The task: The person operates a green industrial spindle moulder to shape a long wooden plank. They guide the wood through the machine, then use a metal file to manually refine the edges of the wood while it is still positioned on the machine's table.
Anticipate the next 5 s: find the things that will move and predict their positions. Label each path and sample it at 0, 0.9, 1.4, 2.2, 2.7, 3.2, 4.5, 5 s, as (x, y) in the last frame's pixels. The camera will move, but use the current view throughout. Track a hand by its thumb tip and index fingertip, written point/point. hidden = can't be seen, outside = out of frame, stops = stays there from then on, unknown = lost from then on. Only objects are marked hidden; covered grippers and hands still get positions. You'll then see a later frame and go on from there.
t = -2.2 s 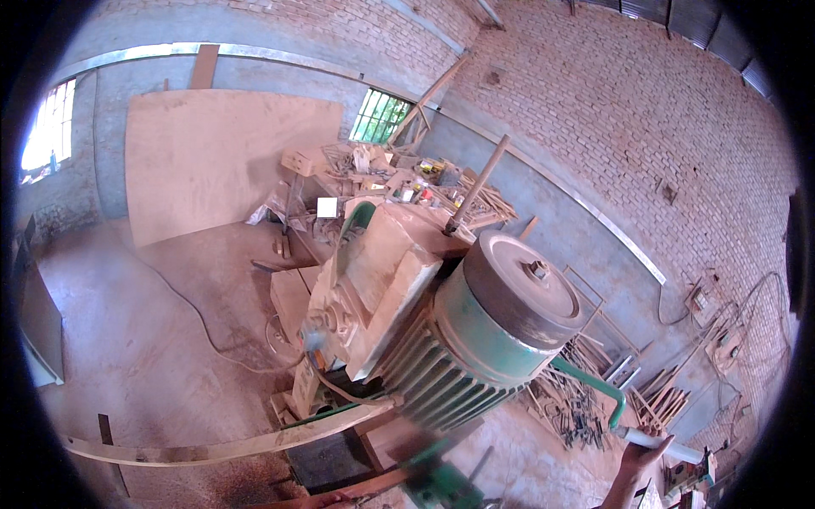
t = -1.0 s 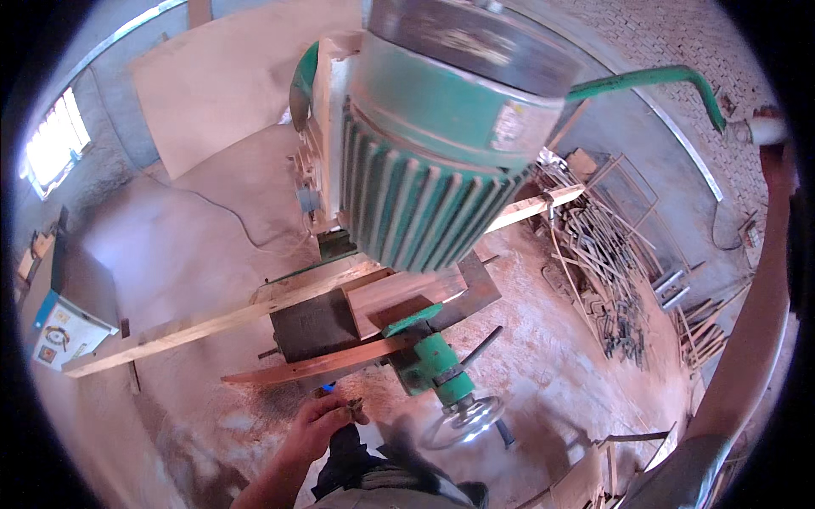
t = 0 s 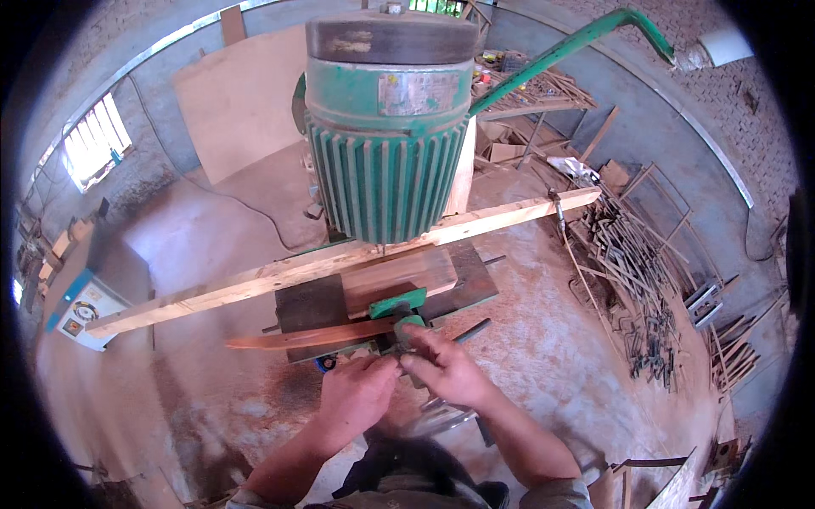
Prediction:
metal chuck key with string: (396, 355) (422, 268) (399, 263) (388, 257) hidden hidden (405, 255) hidden
left hand: (394, 372)/(394, 361) (367, 263)/(357, 253) (341, 254)/(340, 248) (360, 257)/(352, 234) (372, 249)/(367, 235) (368, 250)/(366, 241) (375, 240)/(372, 229) (376, 243)/(372, 224)
right hand: (407, 361)/(408, 326) (423, 254)/(416, 259) (401, 246)/(391, 249) (392, 237)/(384, 245) (390, 219)/(384, 227) (382, 221)/(377, 220) (392, 228)/(382, 224) (387, 240)/(380, 231)

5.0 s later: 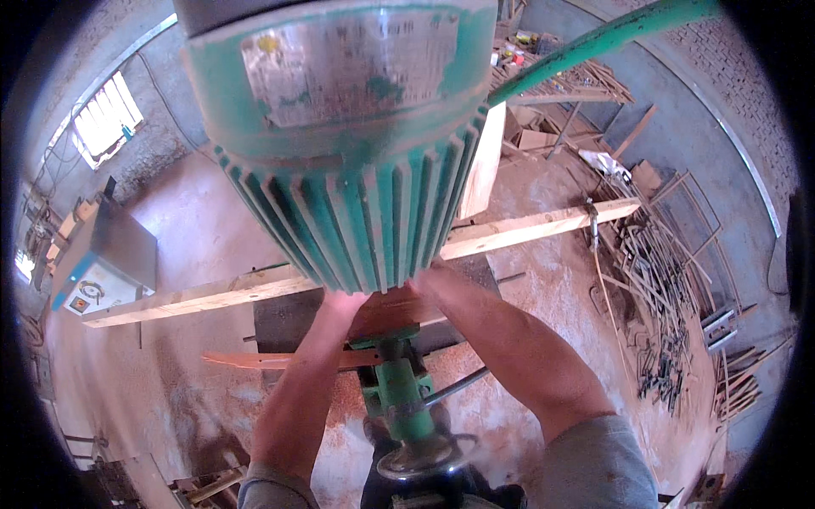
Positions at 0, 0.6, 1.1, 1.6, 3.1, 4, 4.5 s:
left hand: (371, 254)/(367, 231) (385, 252)/(382, 227) (375, 257)/(371, 234) (329, 260)/(344, 253) (353, 269)/(347, 258) (346, 272)/(341, 263) (343, 276)/(336, 267)
right hand: (383, 255)/(375, 241) (394, 253)/(386, 238) (401, 264)/(392, 248) (401, 255)/(391, 248) (392, 241)/(394, 235) (395, 258)/(390, 259) (382, 242)/(390, 253)

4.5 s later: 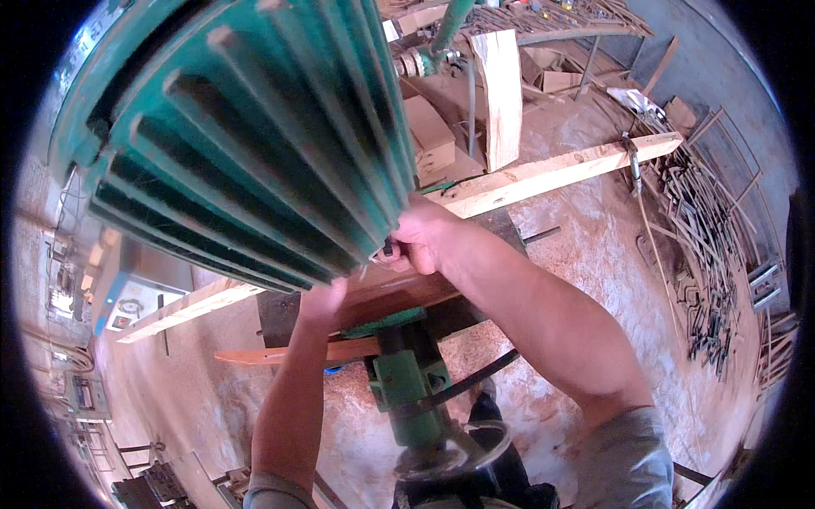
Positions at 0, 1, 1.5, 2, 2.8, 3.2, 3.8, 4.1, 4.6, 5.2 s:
metal chuck key with string: (387, 246) (384, 259) (401, 258) (390, 256) (389, 258) (405, 253) (409, 246) (411, 242) (415, 237) (398, 255)
left hand: (343, 255)/(336, 247) (341, 253)/(337, 244) (343, 253)/(342, 238) (348, 255)/(346, 244) (349, 254)/(343, 244) (353, 258)/(349, 246) (355, 255)/(355, 244) (349, 259)/(352, 250) (343, 251)/(346, 237) (340, 246)/(338, 239)
right hand: (363, 214)/(371, 226) (378, 246)/(378, 242) (394, 239)/(390, 249) (384, 227)/(377, 241) (376, 216)/(370, 238) (367, 212)/(372, 215) (390, 239)/(389, 222) (398, 224)/(386, 213) (411, 234)/(405, 231) (392, 234)/(385, 235)

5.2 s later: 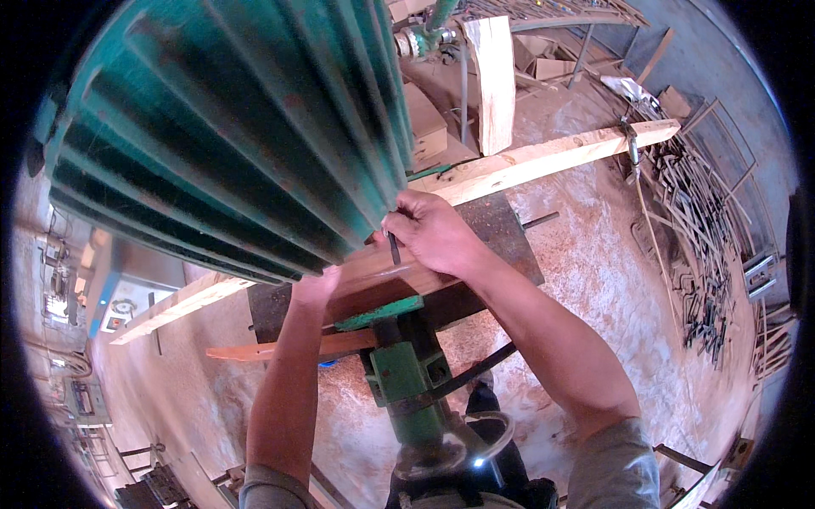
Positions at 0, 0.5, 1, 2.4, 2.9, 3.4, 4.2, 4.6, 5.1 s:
metal chuck key with string: (392, 242) (396, 217) (391, 220) (390, 221) (380, 237) (381, 238) (399, 237) (383, 231) (380, 234)
left hand: (332, 235)/(329, 229) (324, 228)/(326, 220) (316, 229)/(320, 222) (316, 228)/(321, 219) (325, 234)/(321, 219) (338, 238)/(330, 226) stops
right hand: (386, 220)/(379, 221) (379, 221)/(382, 207) (376, 219)/(379, 213) (380, 223)/(369, 205) (372, 196)/(372, 219) (384, 187)/(374, 206) (395, 234)/(388, 224) (383, 234)/(375, 219) (386, 227)/(377, 210)

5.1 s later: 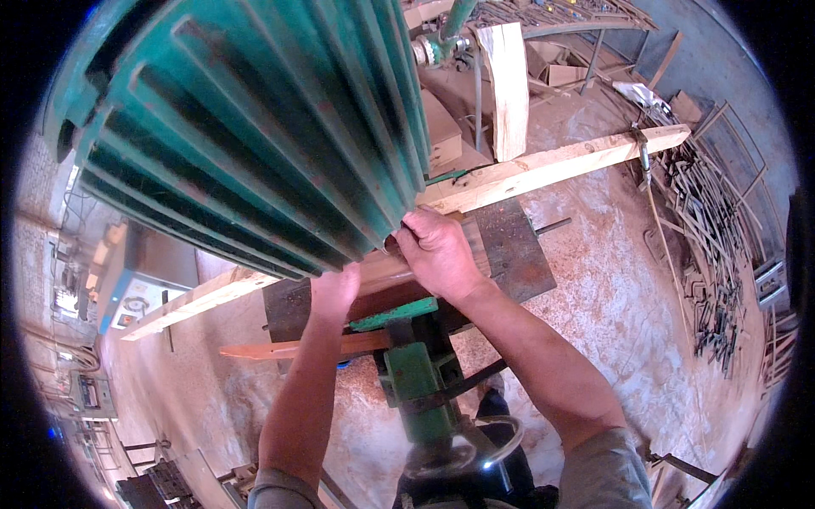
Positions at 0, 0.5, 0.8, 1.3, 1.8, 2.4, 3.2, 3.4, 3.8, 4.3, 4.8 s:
metal chuck key with string: (396, 237) (394, 239) (395, 244) (390, 255) (388, 255) (407, 246) (420, 231) (418, 232) (397, 233) (392, 246) (393, 252)
left hand: (352, 237)/(346, 231) (352, 241)/(344, 227) (353, 244)/(345, 228) (362, 240)/(354, 224) (358, 243)/(357, 223) (354, 242)/(354, 226) (323, 241)/(330, 224) (314, 229)/(322, 214) (335, 229)/(330, 207) (338, 227)/(338, 210) (366, 221)/(363, 208)
right hand: (402, 230)/(393, 213) (393, 235)/(386, 214) (387, 238)/(386, 230) (390, 224)/(389, 234) (389, 223)/(389, 235) (391, 209)/(383, 218) (424, 228)/(419, 230) (419, 240)/(417, 231) (392, 237)/(391, 222) (388, 227)/(395, 221) (397, 210)/(393, 203)

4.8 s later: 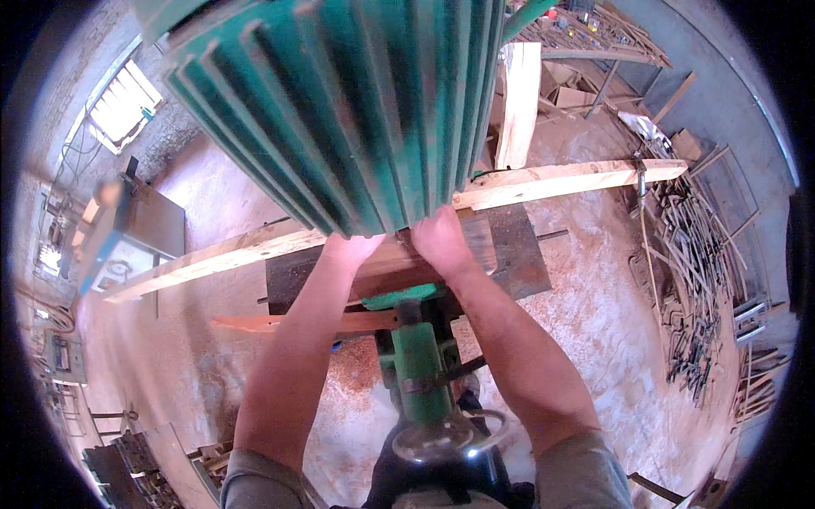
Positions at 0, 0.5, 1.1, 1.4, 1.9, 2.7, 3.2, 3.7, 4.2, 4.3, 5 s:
metal chuck key with string: (405, 237) (411, 229) (439, 239) (424, 226) (426, 218) hidden hidden (427, 225) (429, 217) (428, 218) (403, 247)
left hand: (382, 205)/(380, 192) (383, 206)/(382, 189) (321, 184)/(348, 175) (353, 203)/(364, 193) (374, 212)/(364, 193) (386, 209)/(382, 195) (383, 206)/(380, 190) (351, 213)/(347, 191) (356, 209)/(352, 186) (357, 209)/(353, 186) (372, 208)/(366, 188)
right hand: (415, 197)/(410, 191) (426, 195)/(424, 201) (439, 210)/(434, 221) (417, 205)/(413, 210) (411, 208)/(408, 195) (411, 209)/(408, 203) (405, 206)/(406, 195) (432, 191)/(426, 195) (411, 213)/(412, 203) (409, 213)/(412, 201) (409, 210)/(406, 203)

